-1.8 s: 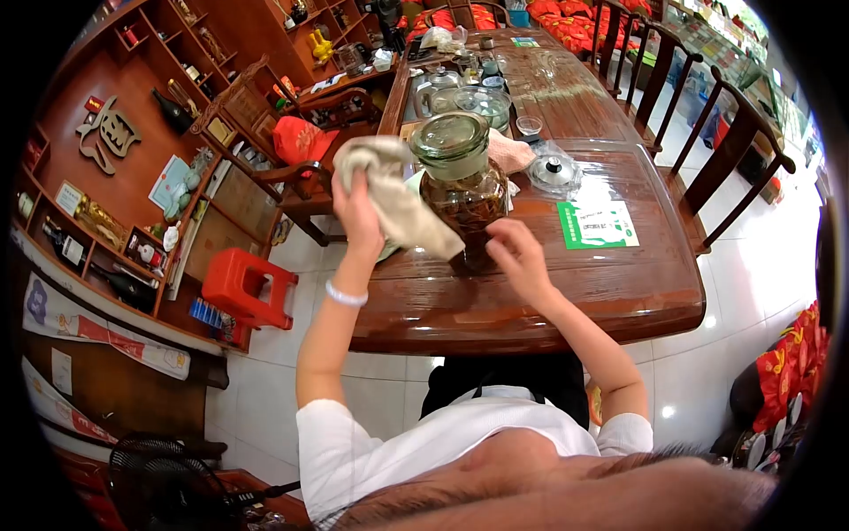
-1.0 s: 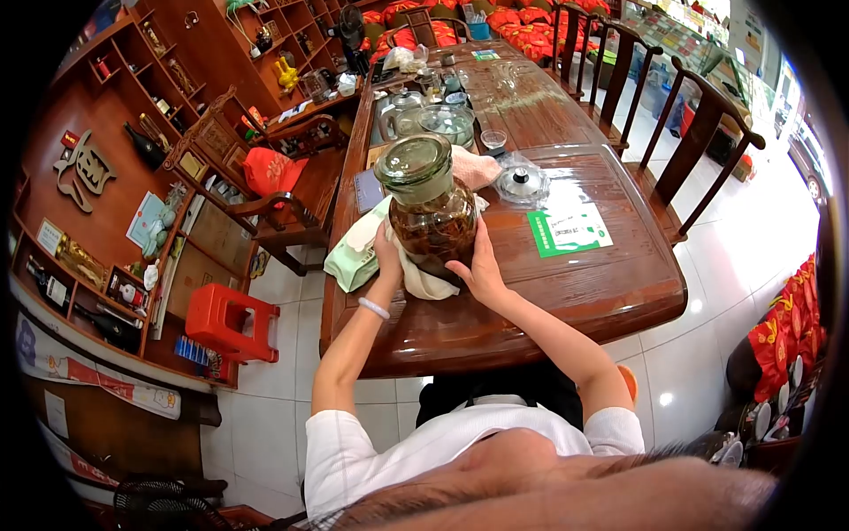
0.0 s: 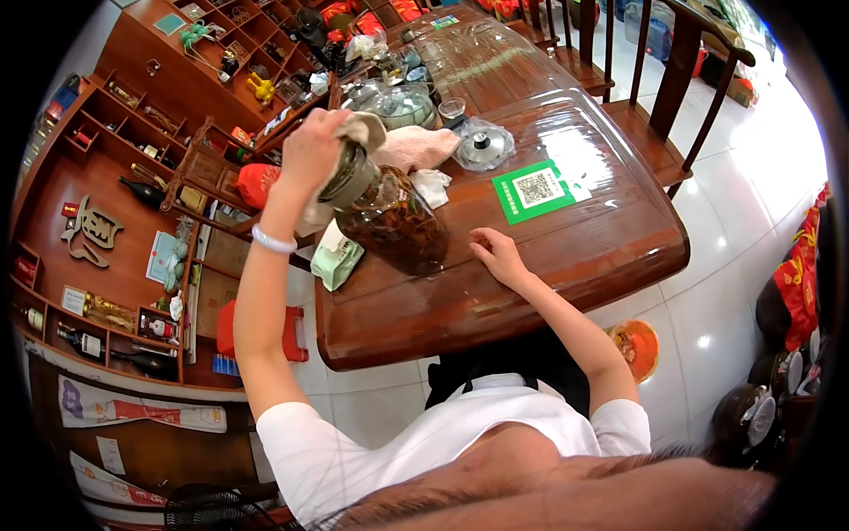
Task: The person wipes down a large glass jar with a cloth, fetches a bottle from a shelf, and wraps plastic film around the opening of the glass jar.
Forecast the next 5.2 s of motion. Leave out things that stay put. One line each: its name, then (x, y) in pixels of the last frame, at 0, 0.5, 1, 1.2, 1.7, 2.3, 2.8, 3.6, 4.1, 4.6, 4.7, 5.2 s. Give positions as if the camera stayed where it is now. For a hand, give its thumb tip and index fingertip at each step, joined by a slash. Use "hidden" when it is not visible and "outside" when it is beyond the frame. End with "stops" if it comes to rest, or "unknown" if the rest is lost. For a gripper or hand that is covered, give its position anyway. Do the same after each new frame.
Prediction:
beige wiping cloth: (348, 143) (374, 273) (448, 263) (483, 237) (540, 208) (468, 268) (458, 239) stops
left hand: (333, 134)/(344, 116) (354, 247)/(350, 239) (404, 271)/(410, 268) (366, 262)/(360, 253) (345, 231)/(357, 213) (339, 203)/(316, 156) (310, 188)/(306, 156) (297, 156)/(321, 153) (331, 217)/(328, 228) (325, 178)/(329, 197) (328, 174)/(330, 192) (333, 173)/(329, 190)
right hand: (473, 245)/(474, 234) (468, 251)/(469, 243) (445, 296)/(434, 265) (494, 254)/(490, 242) (532, 175)/(542, 141) (453, 238)/(456, 216) (390, 150)/(391, 134) (339, 199)/(324, 150) (473, 240)/(474, 214) stops

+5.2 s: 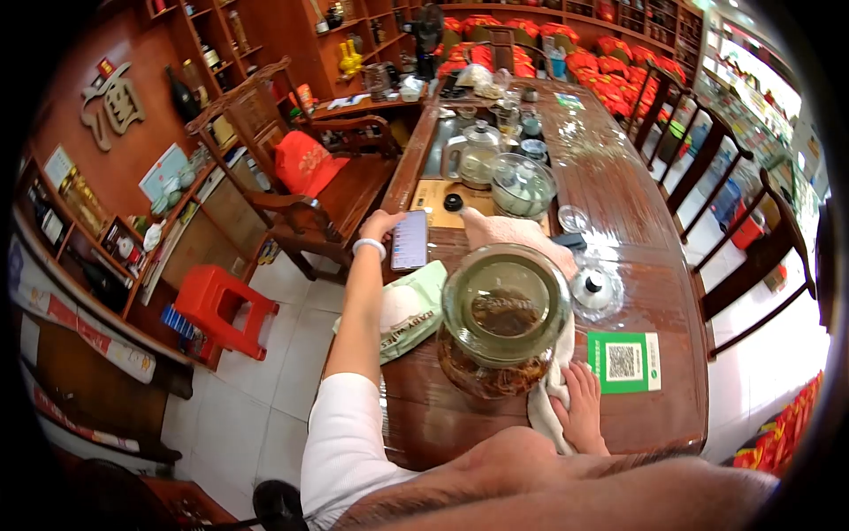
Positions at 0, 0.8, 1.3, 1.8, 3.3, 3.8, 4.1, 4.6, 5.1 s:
beige wiping cloth: (548, 398) (548, 398) (548, 398) (548, 398) (548, 398) (548, 398) (548, 398) (557, 398) (623, 402)
left hand: (407, 215)/(391, 230) (406, 218)/(391, 230) (411, 226)/(389, 231) (410, 230)/(390, 233) (415, 240)/(389, 236) (416, 264)/(397, 239) (417, 263)/(394, 241) (371, 293)/(355, 275) (382, 419)/(368, 402)
right hand: (552, 400)/(566, 371) (554, 400)/(567, 370) (554, 400)/(566, 370) (555, 400)/(566, 370) (554, 399)/(566, 370) (554, 400)/(567, 372) (554, 398)/(568, 373) (555, 398)/(570, 375) (630, 393)/(639, 385)

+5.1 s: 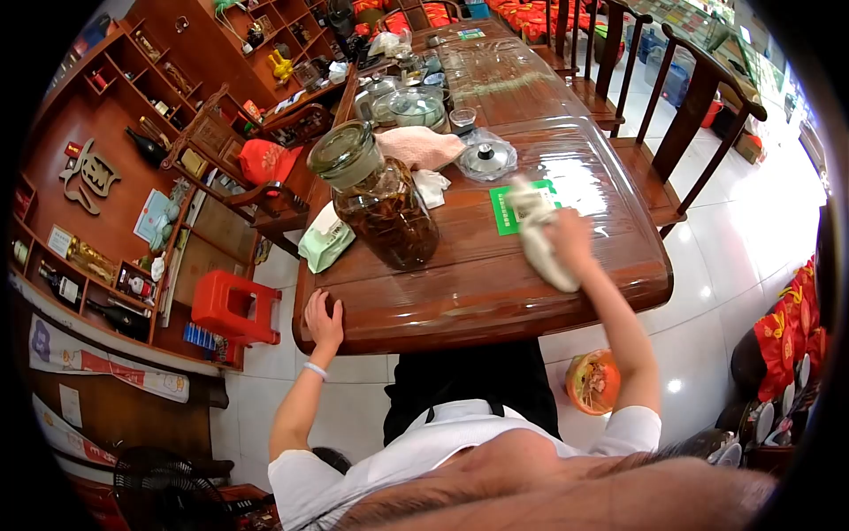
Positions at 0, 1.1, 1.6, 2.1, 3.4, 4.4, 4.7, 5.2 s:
beige wiping cloth: (540, 236) (341, 280) stops
large black bottle: (133, 323) (133, 323) (133, 323) (133, 323) (122, 318) (116, 320) (115, 315) (122, 318)
left hand: (339, 303)/(327, 293) (295, 334)/(296, 325) (230, 388)/(239, 391) (33, 303)/(30, 295) (98, 302)/(95, 305) stops
right hand: (548, 229)/(556, 221) (350, 273)/(353, 263) (371, 268)/(379, 253) (201, 302)/(207, 298) (117, 306)/(119, 307) (125, 318)/(128, 318) (127, 308)/(133, 309) (170, 319)/(175, 319)

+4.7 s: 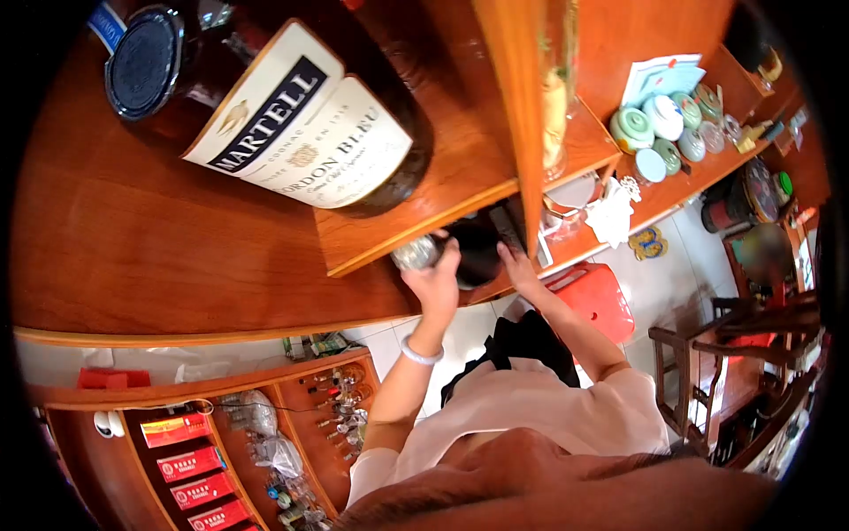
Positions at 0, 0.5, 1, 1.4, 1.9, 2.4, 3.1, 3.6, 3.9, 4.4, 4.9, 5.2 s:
large black bottle: (462, 252) (468, 251) (478, 278) stops
left hand: (453, 243)/(436, 232) (449, 213)/(424, 199) (523, 358)/(527, 351) (576, 471)/(580, 465) (579, 465)/(579, 454) (641, 520)/(639, 518) outside outside outside outside outside outside/(578, 528)
right hand: (500, 244)/(503, 236) (547, 361)/(551, 361) (545, 485)/(537, 486) (533, 495)/(530, 493) outside outside outside outside outside outside outside outside

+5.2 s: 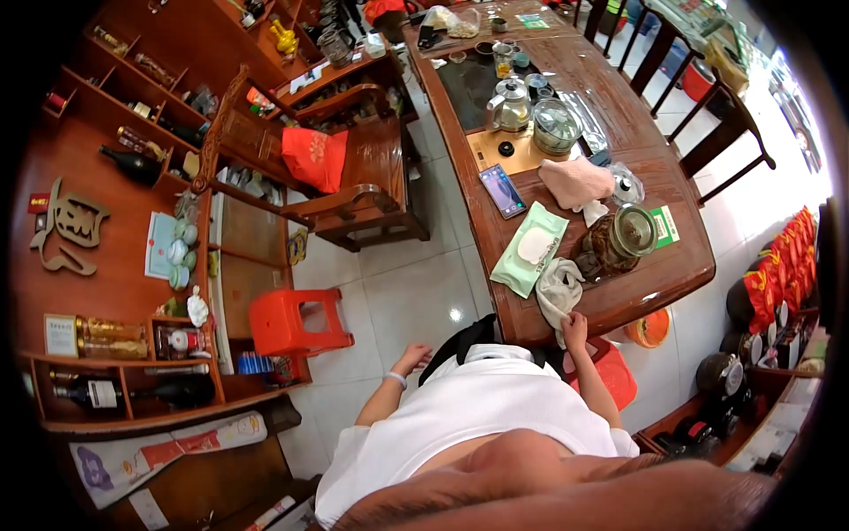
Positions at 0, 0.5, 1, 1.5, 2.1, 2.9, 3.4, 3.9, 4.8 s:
pink towel: (576, 182) (576, 182) (576, 182) (595, 175) (572, 200) (557, 195) stops
roll of plastic film: hidden hidden hidden (579, 164) (579, 164) (632, 148) (583, 240) (544, 302) (545, 313)
left hand: (432, 348)/(432, 352) (418, 356)/(418, 362) (538, 187)/(527, 178) (582, 194)/(584, 191) (547, 186)/(550, 185) (580, 168)/(578, 167) (570, 225)/(587, 231) (542, 279)/(559, 295) (553, 290)/(557, 311)
right hand: (564, 319)/(571, 314) (568, 317)/(574, 313) (603, 351)/(605, 350) (646, 303)/(645, 303) (600, 176)/(602, 158) (649, 161)/(647, 142) (605, 259)/(620, 238) (570, 291)/(576, 288) (572, 307)/(577, 304)

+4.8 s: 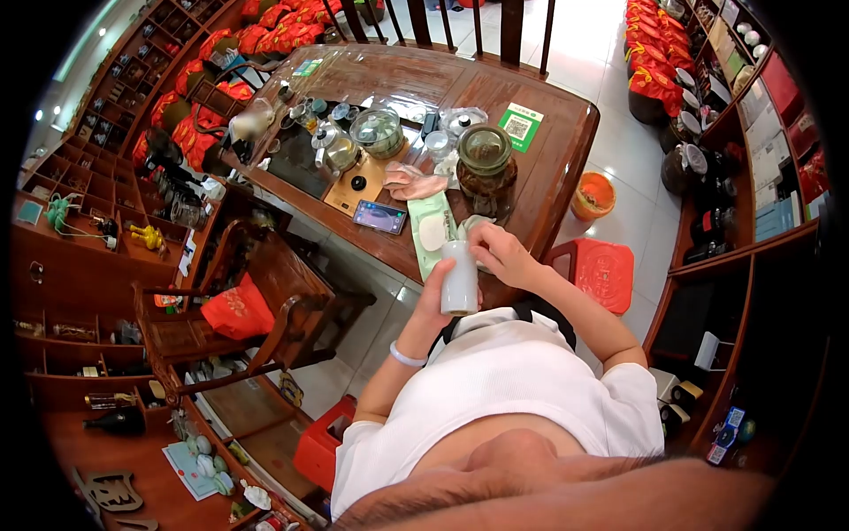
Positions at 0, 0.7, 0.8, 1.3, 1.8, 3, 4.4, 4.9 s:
roll of plastic film: (458, 277) (460, 267) (457, 264) (451, 253) (459, 257) (453, 261) (461, 309) (451, 304)
left hand: (447, 256)/(471, 266) (450, 249)/(471, 250) (448, 248)/(465, 247) (448, 240)/(452, 233) (462, 242)/(454, 233) (448, 249)/(448, 236) (412, 284)/(476, 286) (429, 308)/(468, 288)
right hand: (474, 253)/(476, 247) (477, 243)/(476, 241) (478, 241)/(478, 241) (473, 231)/(466, 237) (479, 229)/(475, 236) (481, 235)/(474, 245) (464, 277)/(466, 278) (461, 261)/(460, 268)

